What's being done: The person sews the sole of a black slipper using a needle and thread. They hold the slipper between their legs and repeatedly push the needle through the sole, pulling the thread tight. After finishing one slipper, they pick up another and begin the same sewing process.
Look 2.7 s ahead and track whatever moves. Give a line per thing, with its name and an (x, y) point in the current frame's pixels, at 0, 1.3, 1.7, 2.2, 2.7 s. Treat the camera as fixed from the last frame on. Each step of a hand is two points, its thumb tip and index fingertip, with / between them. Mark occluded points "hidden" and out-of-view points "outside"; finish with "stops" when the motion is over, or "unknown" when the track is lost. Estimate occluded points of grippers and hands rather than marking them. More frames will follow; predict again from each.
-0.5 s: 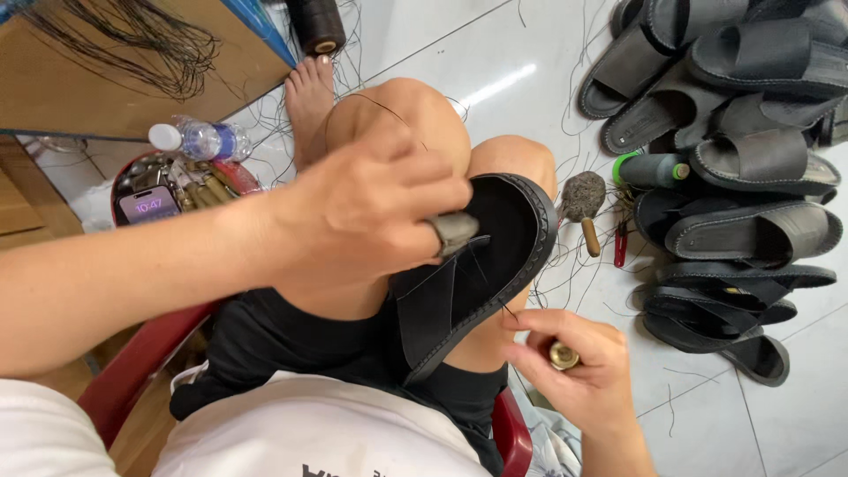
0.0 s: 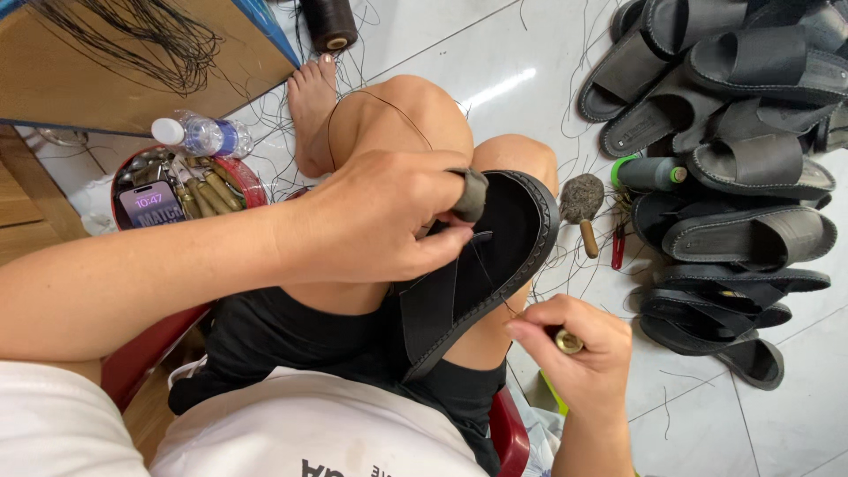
brass-handled sewing awl: (568, 341) (570, 320) (560, 319) (549, 318) (537, 317)
black sewing thread: (493, 285) (386, 192) (475, 245) (379, 104) (395, 122)
left hand: (467, 228)/(430, 229) (523, 67)/(503, 88) (489, 138)/(520, 95) (514, 266)/(519, 198) (475, 246)/(442, 266)
right hand: (509, 323)/(529, 326) (534, 315)/(528, 308) (560, 334)/(553, 290) (541, 336)/(524, 289) (526, 324)/(532, 300)

